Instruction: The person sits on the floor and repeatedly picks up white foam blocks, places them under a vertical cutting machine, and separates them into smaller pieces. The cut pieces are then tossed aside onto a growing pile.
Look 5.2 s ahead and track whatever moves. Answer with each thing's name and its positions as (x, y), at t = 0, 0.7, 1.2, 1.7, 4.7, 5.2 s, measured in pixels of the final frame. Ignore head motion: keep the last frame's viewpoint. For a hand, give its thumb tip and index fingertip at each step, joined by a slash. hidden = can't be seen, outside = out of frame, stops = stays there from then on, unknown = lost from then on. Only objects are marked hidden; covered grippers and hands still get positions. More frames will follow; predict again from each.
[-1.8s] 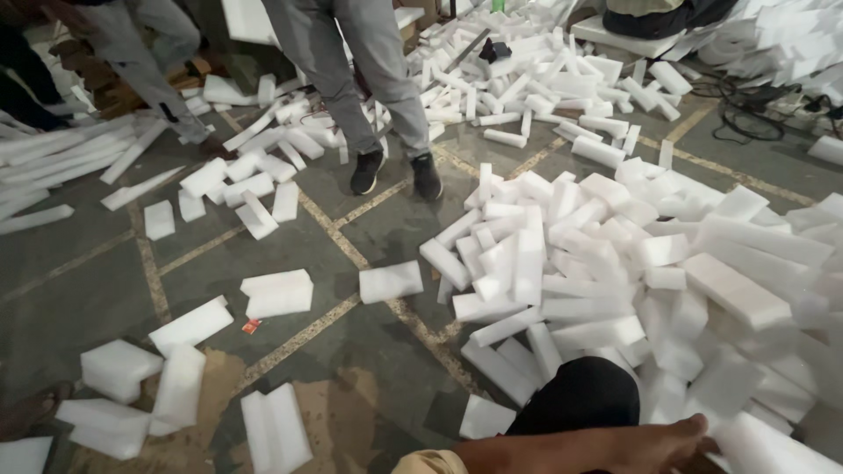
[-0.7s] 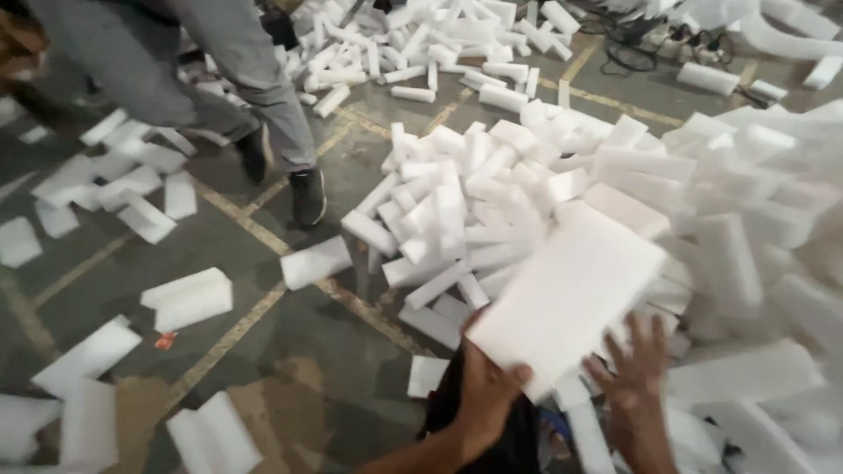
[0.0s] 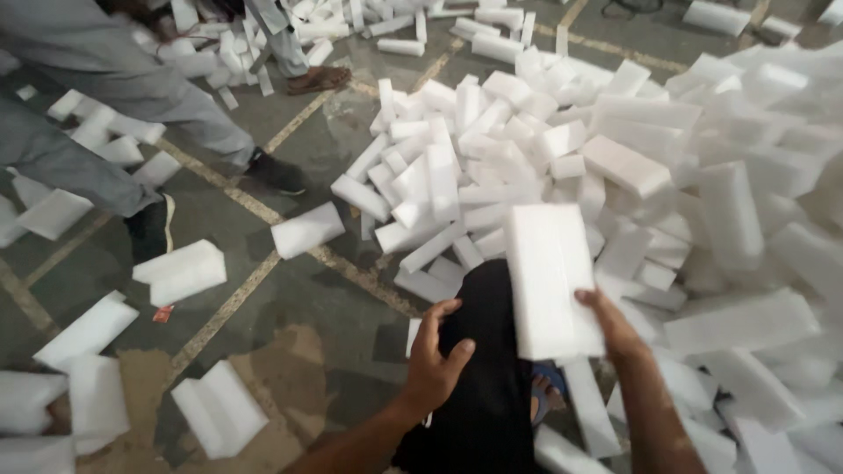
wide joined white foam block: (553, 280) (534, 259) (536, 251) (558, 250) (104, 311) hidden
left hand: (469, 340)/(455, 302) (471, 330)/(460, 292) (486, 259)/(477, 211) (532, 264)/(533, 213) (281, 328)/(247, 319) (634, 292)/(656, 255)
right hand: (580, 293)/(574, 281) (549, 246)/(526, 221) (544, 230)/(528, 214) (571, 221)/(563, 215) unknown

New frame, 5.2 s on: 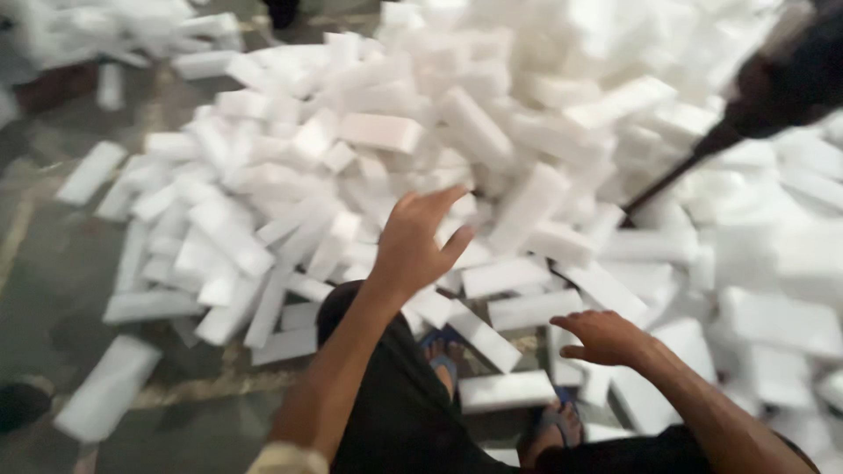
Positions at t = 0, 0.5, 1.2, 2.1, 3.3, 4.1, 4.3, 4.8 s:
white foam block: (527, 208) (527, 208) (546, 338) (520, 329) (552, 289) (566, 255) (584, 218) (612, 141)
white foam block: hidden hidden hidden (782, 455) (601, 292) (635, 254) (646, 230) (650, 202)
left hand: (466, 235)/(462, 195) (534, 214)/(509, 156) (546, 348)/(574, 299) (537, 332)/(564, 298) (568, 258)/(560, 218) (582, 208)/(577, 183) (601, 170)/(594, 145) (629, 97)/(622, 74)
right hand: (566, 354)/(556, 322) (584, 357)/(578, 319) (772, 372)/(800, 343) outside/(801, 446) (601, 293)/(630, 265) (652, 250)/(649, 233) (668, 211)/(668, 197) (684, 135)/(695, 124)

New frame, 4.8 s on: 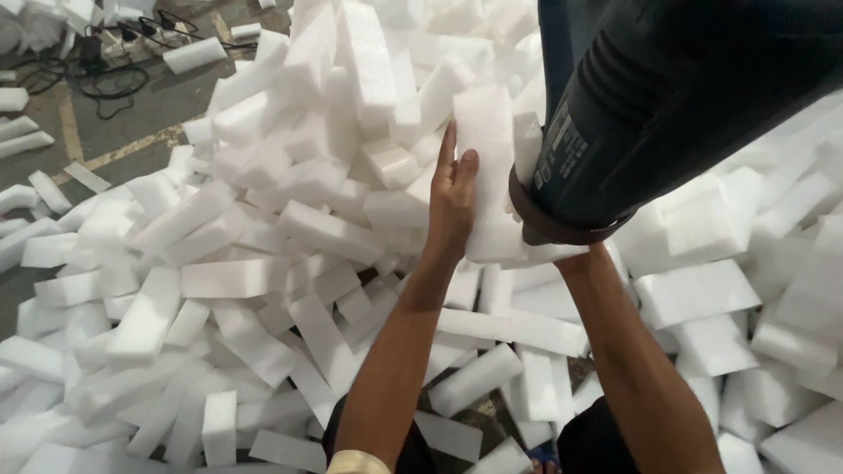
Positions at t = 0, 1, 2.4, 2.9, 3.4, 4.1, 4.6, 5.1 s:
white foam block: (487, 175) (489, 359) hidden hidden hidden hidden hidden hidden
white foam block: (551, 245) (532, 359) hidden hidden hidden hidden hidden hidden
wide joined white foam block: hidden hidden hidden hidden (505, 306) (514, 223) (417, 287) hidden
left hand: (472, 153)/(456, 124) (483, 345)/(457, 297) unknown
right hand: (551, 168)/(558, 140) (532, 357)/(550, 297) unknown

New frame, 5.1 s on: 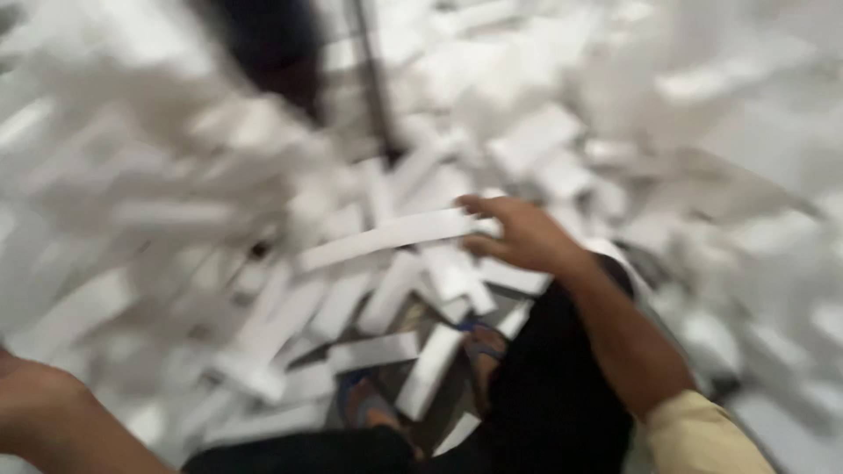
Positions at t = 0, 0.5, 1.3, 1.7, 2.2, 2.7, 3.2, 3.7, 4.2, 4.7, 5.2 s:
white foam block: hidden (348, 224) (376, 253) (367, 250) (363, 245) (342, 205) (295, 94) (306, 108) (345, 196) (375, 264) (372, 228)
white foam block: hidden (763, 249) (418, 230) (411, 233) (406, 228) (400, 186) (381, 132) (383, 139) (385, 180) (413, 246) (412, 210)
left hand: (33, 303)/(35, 290) (367, 264)/(366, 226) (357, 228)/(318, 201) (353, 238)/(317, 205) (346, 229)/(311, 199) (315, 185)/(290, 155) (263, 65)/(237, 40) (276, 85)/(249, 59) (325, 177)/(288, 148) (370, 257)/(329, 219) (371, 268)/(372, 237)
right hand: (466, 246)/(463, 201) (723, 275)/(822, 220) (416, 227)/(409, 182) (410, 226)/(408, 194) (404, 225)/(407, 177) (402, 172)/(394, 152) (355, 58)/(346, 56) (363, 69)/(351, 72) (383, 160)/(380, 126) (414, 256)/(423, 194) (447, 190)/(413, 184)

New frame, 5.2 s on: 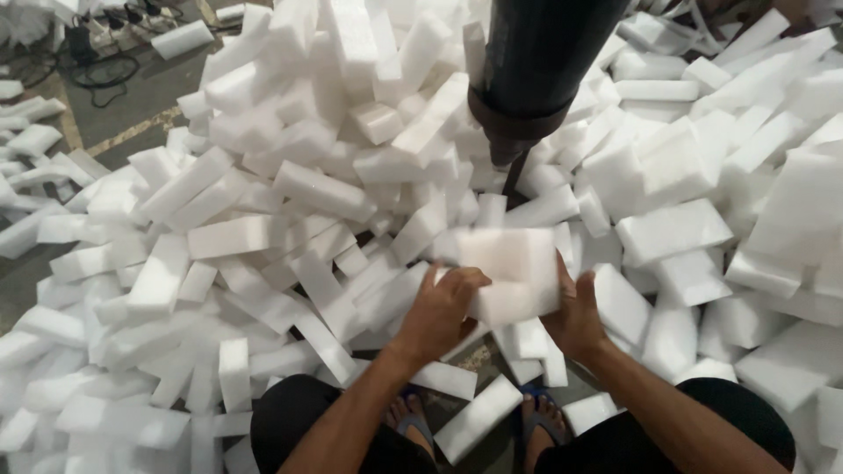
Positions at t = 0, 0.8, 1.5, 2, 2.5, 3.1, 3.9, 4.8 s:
white foam block: (490, 274) (460, 157) (421, 224) hidden hidden hidden hidden hidden
white foam block: (535, 271) (516, 198) (463, 238) hidden hidden hidden hidden hidden
white foam block: hidden hidden hidden hidden (404, 287) (489, 302) (479, 310) (481, 303)
white foam block: hidden hidden hidden hidden outside (692, 365) (524, 305) (526, 300)
left hand: (472, 308)/(485, 281) (469, 190)/(454, 172) (409, 244)/(382, 214) (231, 273)/(190, 248) (399, 333)/(397, 276) (484, 313)/(477, 290) (473, 298)/(443, 253) (472, 286)/(446, 247)
right hand: (584, 269)/(541, 244) (516, 210)/(532, 172) (487, 295)/(494, 247) (755, 337)/(764, 313) outside (803, 348)/(785, 292) (526, 309)/(537, 255) (527, 308)/(538, 251)

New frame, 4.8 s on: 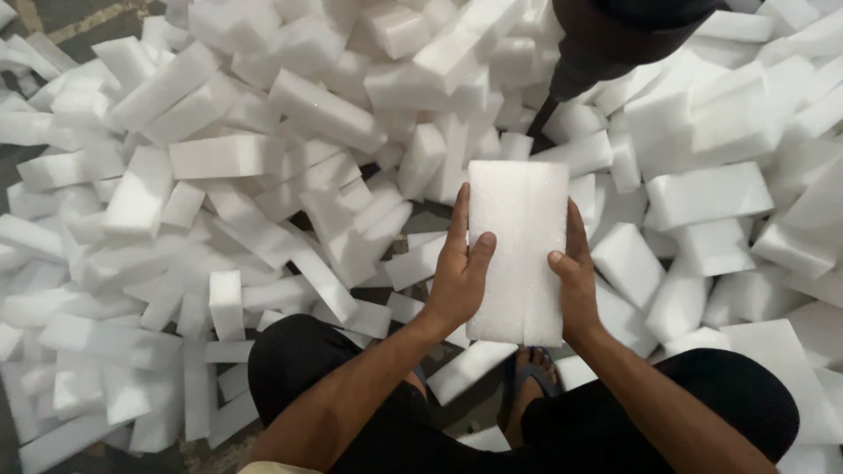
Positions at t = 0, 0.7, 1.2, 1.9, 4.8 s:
white foam block: (498, 253) (508, 194) (506, 48) (508, 141) hidden
white foam block: (547, 253) (572, 199) (572, 137) (560, 159) hidden
white foam block: (421, 159) (421, 159) (421, 159) (421, 159) (392, 203)
left hand: (492, 233)/(465, 186) (493, 166)/(474, 126) (494, 16)/outside (500, 115)/(471, 67) (400, 195)/(379, 185)
right hand: (548, 262)/(566, 200) (598, 183)/(575, 155) (597, 44)/(582, 32) (579, 122)/(577, 92) (692, 360)/(774, 254)

